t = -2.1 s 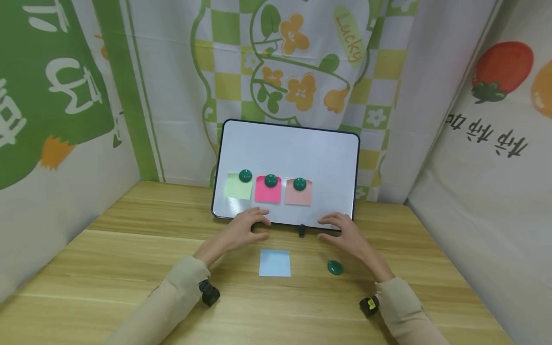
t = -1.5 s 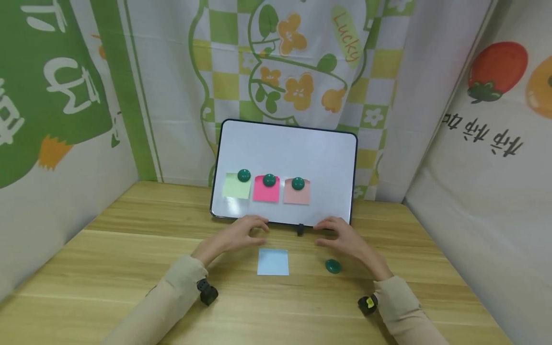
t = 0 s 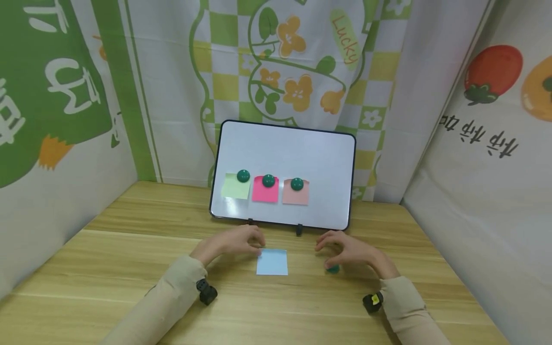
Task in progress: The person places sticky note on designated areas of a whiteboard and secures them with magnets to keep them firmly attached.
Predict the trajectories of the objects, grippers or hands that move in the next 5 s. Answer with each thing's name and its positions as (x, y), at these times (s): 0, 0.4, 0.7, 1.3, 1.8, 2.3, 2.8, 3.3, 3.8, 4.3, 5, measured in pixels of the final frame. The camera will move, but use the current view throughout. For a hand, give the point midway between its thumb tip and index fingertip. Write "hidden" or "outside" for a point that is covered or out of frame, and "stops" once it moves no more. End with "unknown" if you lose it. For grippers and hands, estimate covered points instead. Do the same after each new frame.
light blue sticky note: (272, 262) (273, 262) (267, 268) (267, 268) (266, 267) (267, 267) (268, 268) (269, 267) (271, 265) (276, 263) (292, 252)
round green magnet: (332, 266) (332, 265) (331, 265) (331, 265) (330, 265) (330, 264) (330, 264) (330, 263) (328, 260) (328, 255) (327, 245)
left hand: (257, 248) (254, 251) (253, 252) (253, 253) (252, 253) (252, 253) (252, 253) (254, 252) (256, 249) (261, 247) (276, 235)
right hand: (312, 256) (314, 257) (315, 257) (318, 261) (321, 264) (320, 264) (320, 263) (319, 261) (318, 258) (317, 253) (315, 244)

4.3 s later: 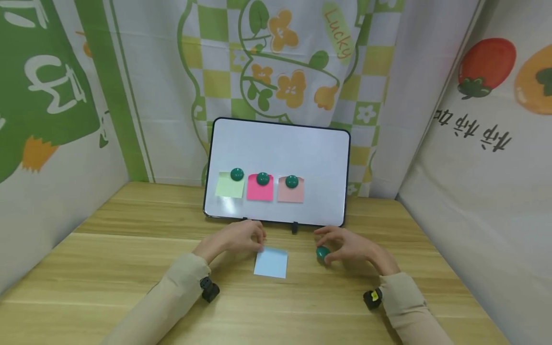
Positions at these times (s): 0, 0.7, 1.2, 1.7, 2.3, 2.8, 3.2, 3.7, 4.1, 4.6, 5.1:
light blue sticky note: (271, 263) (287, 250) (300, 238) (309, 225) (317, 212) (322, 199) (324, 194) stops
round green magnet: (323, 253) (322, 243) (324, 233) (326, 227) (328, 223) (331, 220) (331, 219) (331, 220) (329, 220) (330, 212) (329, 196)
left hand: (256, 246) (271, 234) (282, 223) (292, 212) (299, 199) (303, 188) (305, 181) stops
right hand: (312, 252) (311, 242) (313, 232) (316, 227) (318, 222) (321, 220) (321, 219) (321, 220) (320, 220) (320, 211) (319, 195)

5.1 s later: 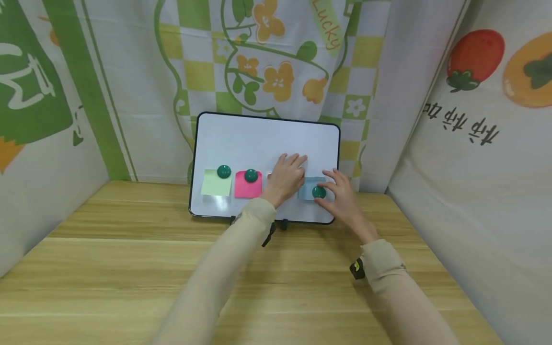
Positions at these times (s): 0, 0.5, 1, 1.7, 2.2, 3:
round green magnet: (319, 193) (315, 182) stops
right hand: (308, 192) (305, 183) (305, 181) stops

